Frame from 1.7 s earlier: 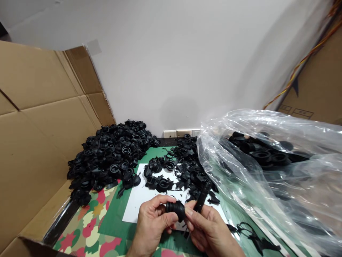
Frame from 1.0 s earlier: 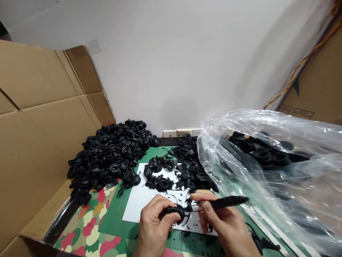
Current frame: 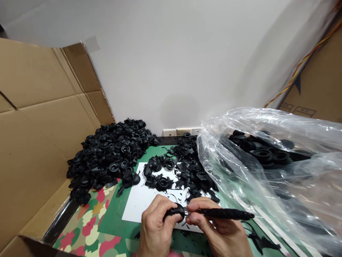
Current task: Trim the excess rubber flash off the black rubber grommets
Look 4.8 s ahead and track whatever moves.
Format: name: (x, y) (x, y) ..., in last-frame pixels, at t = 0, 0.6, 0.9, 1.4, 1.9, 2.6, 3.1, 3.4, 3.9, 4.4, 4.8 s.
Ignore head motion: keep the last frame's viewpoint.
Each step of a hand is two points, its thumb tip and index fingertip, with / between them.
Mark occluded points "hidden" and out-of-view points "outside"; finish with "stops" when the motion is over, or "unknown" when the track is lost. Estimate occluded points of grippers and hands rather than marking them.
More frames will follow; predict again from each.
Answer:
black-handled trimming tool: (221, 213) (220, 200) (221, 206) (217, 201) (221, 199) (225, 226) (245, 213) (234, 210) (227, 214) (244, 226) (235, 213)
black rubber grommet: (176, 212) (176, 212) (176, 212) (178, 214) (176, 211) (177, 212) (179, 215) stops
left hand: (175, 211)/(181, 212) (176, 212)/(181, 211) (177, 213)/(181, 213) (178, 213)/(182, 213) (176, 212)/(179, 211) (177, 212)/(180, 213) (179, 215)/(181, 214) (178, 215)/(181, 215) (180, 215)/(184, 215) (182, 217)/(184, 217) (180, 215)/(183, 215)
right hand: (191, 212)/(190, 211) (199, 200)/(195, 208) (193, 206)/(191, 207) (192, 201)/(190, 211) (198, 198)/(193, 202) (193, 217)/(188, 217) (209, 200)/(206, 197) (206, 205)/(200, 203) (199, 212)/(194, 210) (208, 209)/(204, 205) (206, 209)/(200, 208)

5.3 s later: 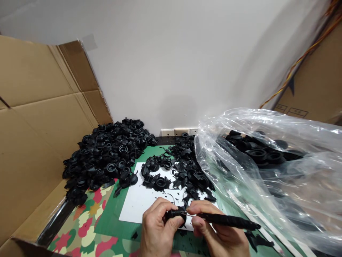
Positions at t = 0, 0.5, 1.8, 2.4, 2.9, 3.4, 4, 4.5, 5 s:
black-handled trimming tool: (226, 220) (218, 237) (225, 216) (221, 204) (224, 213) (215, 242) (232, 211) (208, 210) (209, 208)
black rubber grommet: (178, 216) (184, 225) (179, 217) (178, 215) (178, 216) (177, 214) (177, 215) (177, 216) (180, 220)
right hand: (198, 217)/(191, 213) (196, 219)/(190, 216) (198, 213)/(193, 213) (197, 205)/(193, 208) (197, 214)/(192, 211) (192, 221)/(185, 220) (203, 207)/(197, 204) (191, 213)/(187, 216) (195, 219)/(187, 227)

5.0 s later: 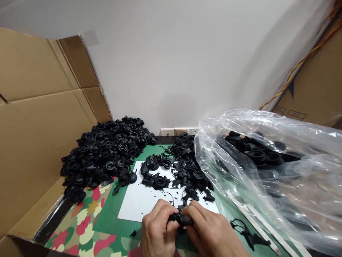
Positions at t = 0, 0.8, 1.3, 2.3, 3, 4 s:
black-handled trimming tool: (209, 207) (210, 203) (238, 209) (229, 229) (222, 213) (235, 203)
black rubber grommet: (180, 218) (178, 217) (178, 216) (184, 227) (178, 216) (176, 215)
left hand: (178, 215)/(181, 220) (178, 216)/(181, 218) (178, 216)/(181, 218) (182, 222)/(187, 225) (179, 217)/(185, 218) (177, 217)/(181, 215)
right hand: (195, 218)/(186, 225) (196, 208)/(197, 218) (212, 208)/(199, 197) (203, 211)/(195, 208) (198, 213)/(192, 211) (207, 199)/(205, 197)

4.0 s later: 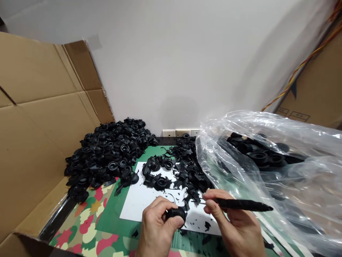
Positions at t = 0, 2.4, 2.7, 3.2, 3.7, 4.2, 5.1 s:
black-handled trimming tool: (236, 204) (265, 159) (185, 190) (166, 175) (162, 165) (178, 155) (175, 183)
left hand: (178, 217)/(182, 215) (163, 181)/(160, 179) (166, 185)/(162, 187) (162, 186)/(166, 186) (157, 182)/(163, 187) (162, 193)/(166, 194) (157, 186)/(160, 186)
right hand: (208, 200)/(206, 198) (273, 166)/(261, 151) (179, 188)/(178, 190) (170, 181)/(167, 182) (163, 174)/(163, 177) (164, 158)/(165, 155) (167, 180)/(166, 189)

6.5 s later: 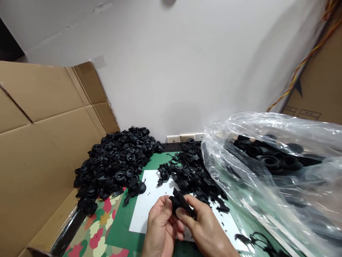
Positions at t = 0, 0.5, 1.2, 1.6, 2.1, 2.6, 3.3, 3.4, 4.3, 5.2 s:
black-handled trimming tool: (183, 202) (200, 212) (212, 196) (206, 200) (195, 206) (197, 207) (204, 203) (204, 202) (197, 207) (202, 210)
black rubber grommet: (175, 205) (161, 200) (161, 206) (165, 208) (171, 208) (178, 213) (183, 207) (183, 208) (180, 211) (179, 217)
left hand: (171, 196)/(173, 197) (156, 193)/(164, 199) (156, 199)/(165, 195) (158, 199)/(170, 200) (175, 213)/(173, 199) (185, 224)/(178, 203) (164, 199)/(168, 216) (167, 204)/(167, 206) (188, 220)/(179, 214) (185, 223)/(176, 209)
right hand: (176, 207)/(176, 213) (190, 216)/(197, 228) (204, 194)/(201, 197) (194, 199)/(195, 207) (181, 208)/(183, 216) (181, 211)/(184, 221) (186, 205)/(190, 218) (187, 202)/(193, 221) (182, 207)/(184, 222) (183, 213)/(188, 228)

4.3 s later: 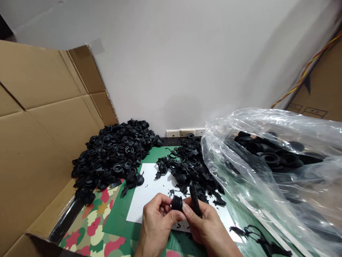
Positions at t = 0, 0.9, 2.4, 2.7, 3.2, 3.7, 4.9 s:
black-handled trimming tool: (194, 200) (199, 203) (195, 202) (196, 203) (194, 203) (195, 203) (227, 199)
black rubber grommet: (177, 203) (176, 209) (172, 210) (172, 211) (171, 210) (172, 209) (170, 208)
left hand: (184, 212)/(176, 207) (182, 215)/(173, 201) (178, 208)/(174, 207) (179, 208)/(176, 209) (173, 210)/(176, 209) (176, 213)/(175, 204) (173, 208)/(174, 205)
right hand: (180, 199)/(181, 214) (181, 206)/(184, 220) (179, 205)/(179, 221) (181, 204)/(183, 221) (178, 205)/(182, 219) (179, 204)/(184, 219) (201, 196)/(200, 206)

